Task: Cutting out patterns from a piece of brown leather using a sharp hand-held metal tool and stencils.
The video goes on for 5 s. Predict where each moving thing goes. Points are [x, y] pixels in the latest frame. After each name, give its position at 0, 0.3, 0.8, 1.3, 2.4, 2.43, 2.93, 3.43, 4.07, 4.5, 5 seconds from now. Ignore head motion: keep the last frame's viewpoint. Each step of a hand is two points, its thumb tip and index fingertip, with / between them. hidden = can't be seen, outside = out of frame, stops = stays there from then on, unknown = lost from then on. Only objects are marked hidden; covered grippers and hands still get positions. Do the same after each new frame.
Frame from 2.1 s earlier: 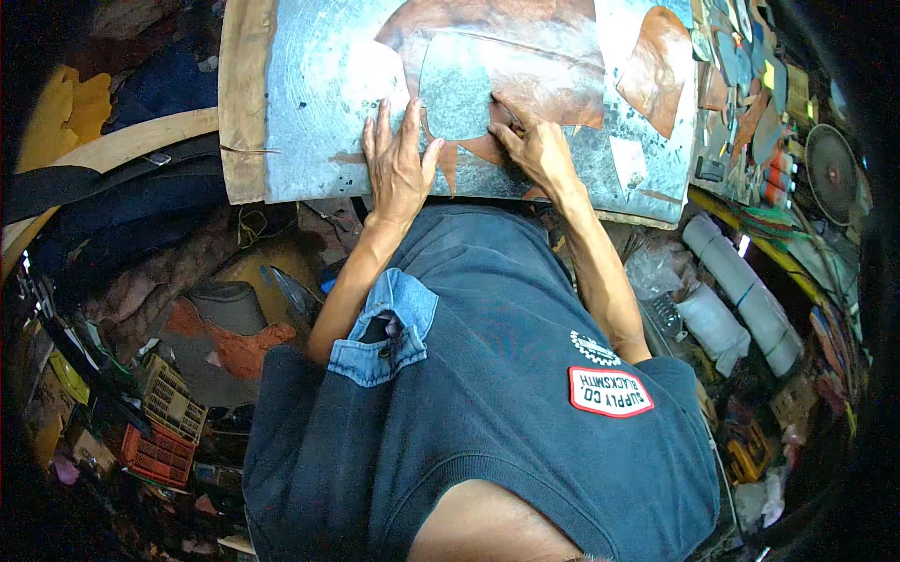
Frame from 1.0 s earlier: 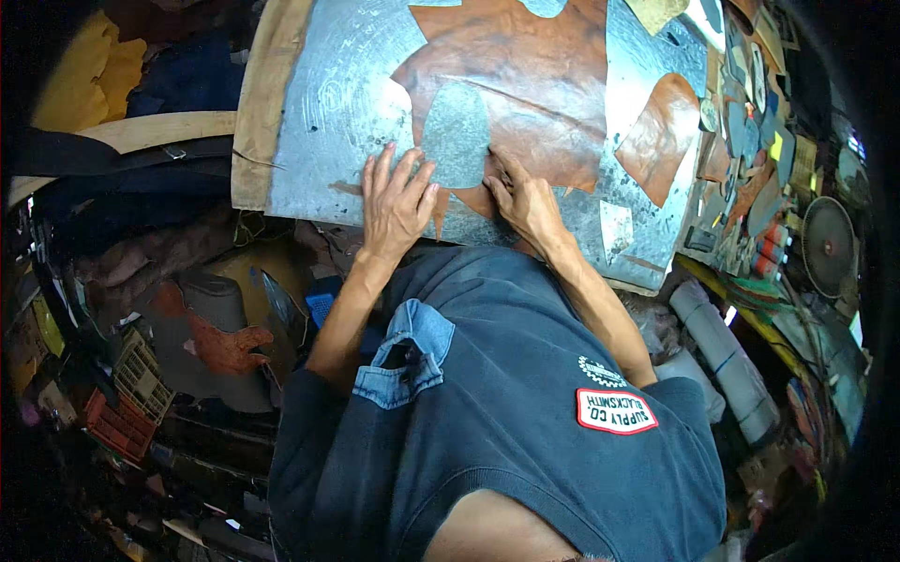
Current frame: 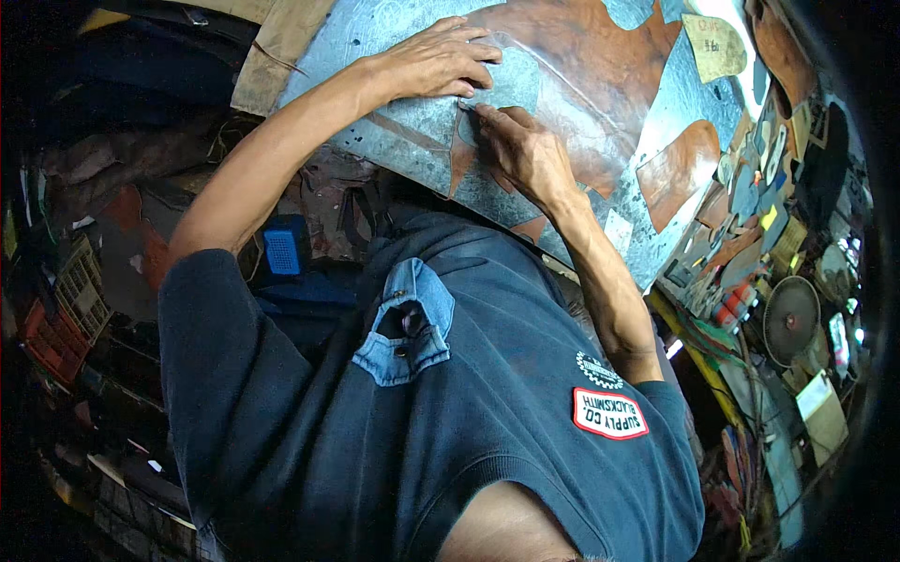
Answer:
metal cutting knife: [481, 124] [480, 120] [478, 120] [478, 127] [462, 162] [462, 161] [476, 165] [484, 159] [504, 155] [509, 158] [523, 151]
left hand: [469, 93]/[484, 83] [468, 93]/[485, 82] [465, 96]/[487, 80] [466, 101]/[481, 96] [465, 105]/[483, 100] [465, 105]/[483, 100] [466, 104]/[482, 98] [465, 125]/[481, 96] [468, 122]/[488, 93] [480, 131]/[479, 87] [482, 133]/[478, 87]
right hand: [492, 134]/[480, 109] [491, 134]/[480, 108] [495, 134]/[483, 112] [483, 141]/[483, 124] [459, 165]/[470, 148] [460, 166]/[470, 148] [476, 174]/[480, 156] [488, 169]/[483, 151] [526, 162]/[508, 145] [530, 164]/[514, 149] [539, 153]/[524, 137]

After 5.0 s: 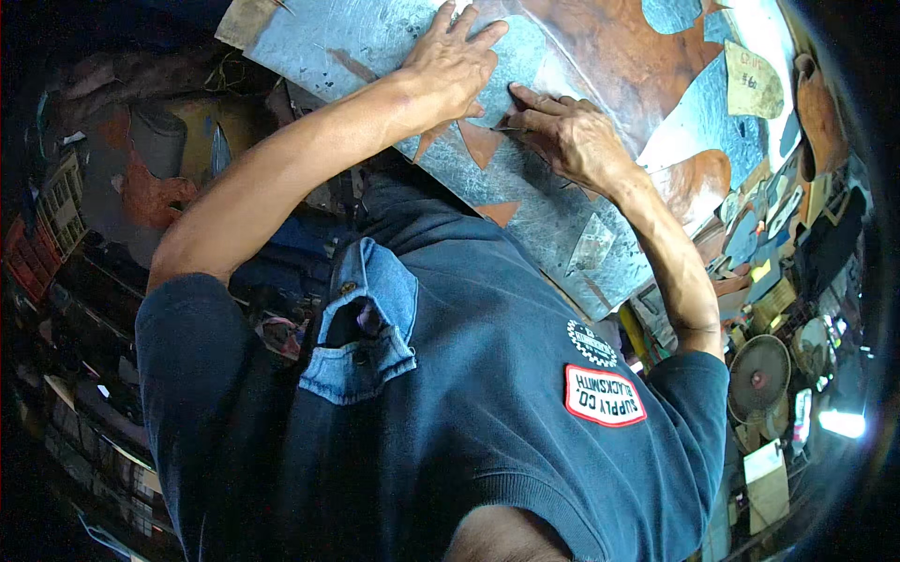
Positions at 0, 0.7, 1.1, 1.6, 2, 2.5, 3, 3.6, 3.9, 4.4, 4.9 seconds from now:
metal cutting knife: [512, 131] [516, 112] [531, 94] [533, 113] [536, 116] [509, 48] [472, 55] [482, 39] [501, 27] [528, 19] [523, 15]
left hand: [472, 103]/[480, 55] [476, 91]/[485, 54] [475, 99]/[484, 62] [474, 104]/[479, 64] [471, 103]/[476, 62] [489, 116]/[486, 96] [490, 114]/[486, 91] [484, 117]/[484, 91] [483, 114]/[492, 84] [478, 114]/[492, 84] [474, 113]/[492, 81]
right hand: [529, 137]/[516, 116] [546, 108]/[519, 96] [551, 93]/[529, 84] [562, 133]/[542, 107] [560, 135]/[547, 111] [525, 57]/[513, 39] [486, 52]/[468, 43] [510, 27]/[484, 23] [527, 22]/[507, 14] [546, 21]/[530, 10] [546, 23]/[529, 6]

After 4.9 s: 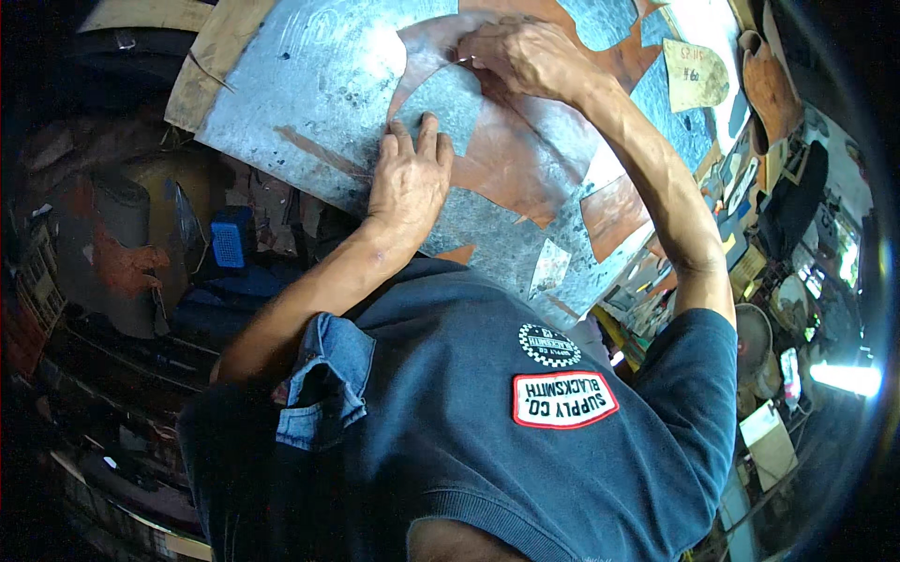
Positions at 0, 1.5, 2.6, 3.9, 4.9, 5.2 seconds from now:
metal cutting knife: [464, 62] [488, 86] [492, 101] [472, 170] [522, 248] [545, 250]
grey rounded stencil: [444, 105] [444, 105] [444, 105] [444, 105] [481, 207] [510, 209]
left hand: [426, 167]/[439, 132] [421, 152]/[454, 111] [424, 145]/[449, 116] [414, 162]/[418, 91] [424, 163]/[427, 125] [397, 98]/[378, 66]
right hand: [487, 67]/[469, 51] [499, 100]/[497, 85] [501, 112]/[502, 100] [466, 175]/[484, 162] [511, 218]/[509, 224] [544, 223]/[541, 220]

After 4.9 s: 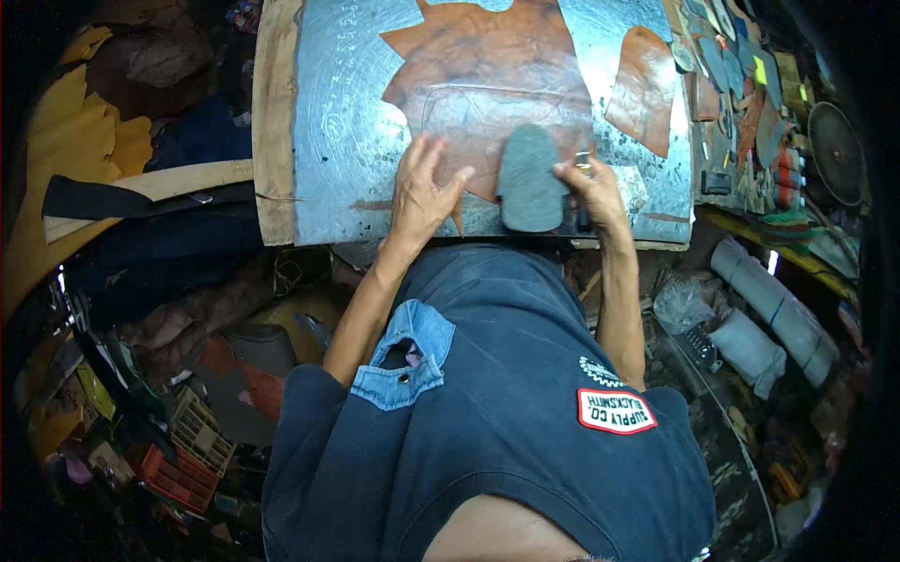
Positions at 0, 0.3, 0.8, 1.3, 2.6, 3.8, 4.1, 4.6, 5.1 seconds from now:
metal cutting knife: [582, 185] [606, 177] [538, 136] [518, 133] [537, 151] [566, 182] [664, 197] [695, 185] [680, 79]
grey rounded stencil: [532, 178] [558, 167] [549, 176] [549, 176] [549, 176] [549, 176] [549, 176] [545, 172] [579, 184]
large irregular brown leather hide: [489, 84] [489, 84] [510, 92] [514, 67] [493, 74] stops
long arch-shaped brown leather piece: [641, 90] [641, 90] [641, 90] [641, 90] [641, 90] [641, 90] [641, 90] [641, 90] [628, 66]
small rounded brown leather piece: hidden hidden hidden hidden [428, 133] [517, 211] [613, 155] [673, 162] [675, 162]
left hand: [462, 173]/[447, 148] [410, 144]/[386, 135] [449, 152]/[401, 133] [400, 144]/[363, 141] [425, 147]/[382, 144] [504, 192]/[507, 185] [538, 167]/[526, 134] [563, 216]/[561, 165] [561, 179]/[549, 160]
right hand: [555, 168]/[560, 175] [586, 156]/[586, 158] [520, 135]/[517, 130] [510, 137]/[504, 133] [515, 133]/[512, 138] [556, 182]/[547, 175] [647, 183]/[644, 179] [690, 169]/[696, 166] [663, 48]/[666, 47]

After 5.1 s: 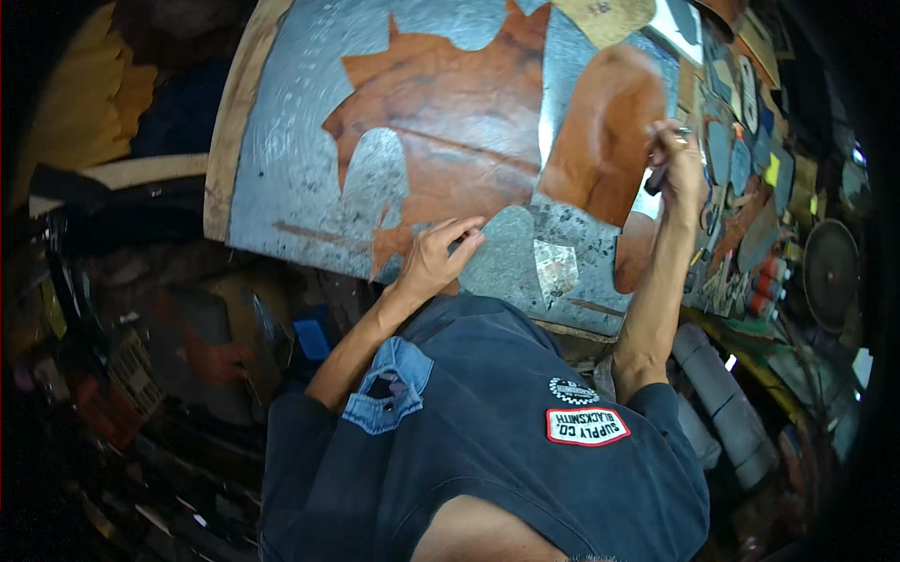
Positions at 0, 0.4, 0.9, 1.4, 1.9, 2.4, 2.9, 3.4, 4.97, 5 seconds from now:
metal cutting knife: [665, 162] [541, 234] [563, 217] [552, 204] [552, 202] [551, 200] [554, 195] [560, 192] [580, 238] [587, 222]
grey rounded stencil: [503, 253] [499, 255] [499, 255] [499, 255] [499, 255] [499, 255] [499, 255] [499, 255] [530, 262] [544, 249]
large irregular brown leather hide: [453, 124] [453, 124] [453, 124] [471, 134] [456, 135] [442, 135] [468, 121] stops
long arch-shaped brown leather piece: [605, 135] [566, 78] [439, 124] [385, 137] [367, 135] [329, 140] [392, 122] [398, 123] [268, 80] [263, 85]
left hand: [483, 243]/[479, 220] [471, 151]/[480, 136] [408, 137]/[396, 119] [342, 150]/[326, 130] [328, 143]/[319, 139] [289, 155]/[287, 147] [346, 139]/[348, 130] [357, 125]/[360, 124] [294, 108]/[310, 112] [289, 110]/[305, 115]
right hand: [656, 123]/[661, 122] [546, 174]/[531, 179] [545, 189]/[541, 183] [534, 181]/[532, 175] unknown

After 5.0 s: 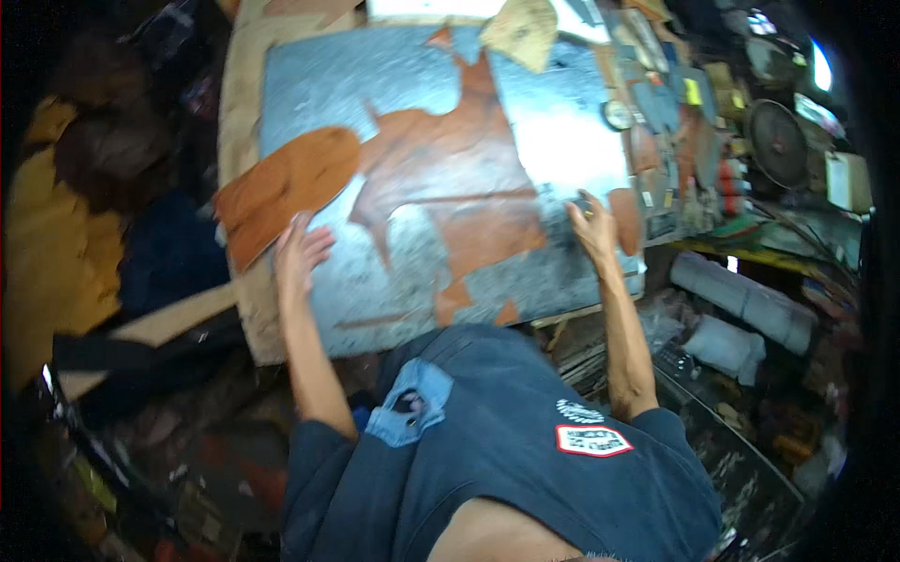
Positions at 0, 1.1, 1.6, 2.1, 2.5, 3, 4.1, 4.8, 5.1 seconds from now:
metal cutting knife: [586, 218] [586, 157] [619, 311] [618, 313] [583, 307] [553, 284] stops
grey rounded stencil: [565, 253] [585, 236] stops
large irregular brown leather hide: [450, 171] [453, 203] [519, 198] [475, 163] [467, 176] [447, 191] [460, 192] stops
long arch-shaped brown leather piece: [285, 191] [312, 184] [312, 184] [312, 184] [312, 184] [312, 184] [367, 130] [387, 144] [426, 183]
left hand: [304, 211]/[314, 212] [491, 159]/[519, 140] [548, 144]/[548, 135] [425, 148]/[419, 142] [398, 223]/[393, 198] [354, 229]/[344, 206] [418, 215]/[431, 214] [355, 182]/[334, 194] [408, 243]/[392, 261]
right hand: [574, 205]/[585, 191] [578, 114]/[568, 114] [642, 279]/[634, 264] [641, 285]/[635, 272] [595, 270]/[588, 262] [546, 252]/[541, 246] stops

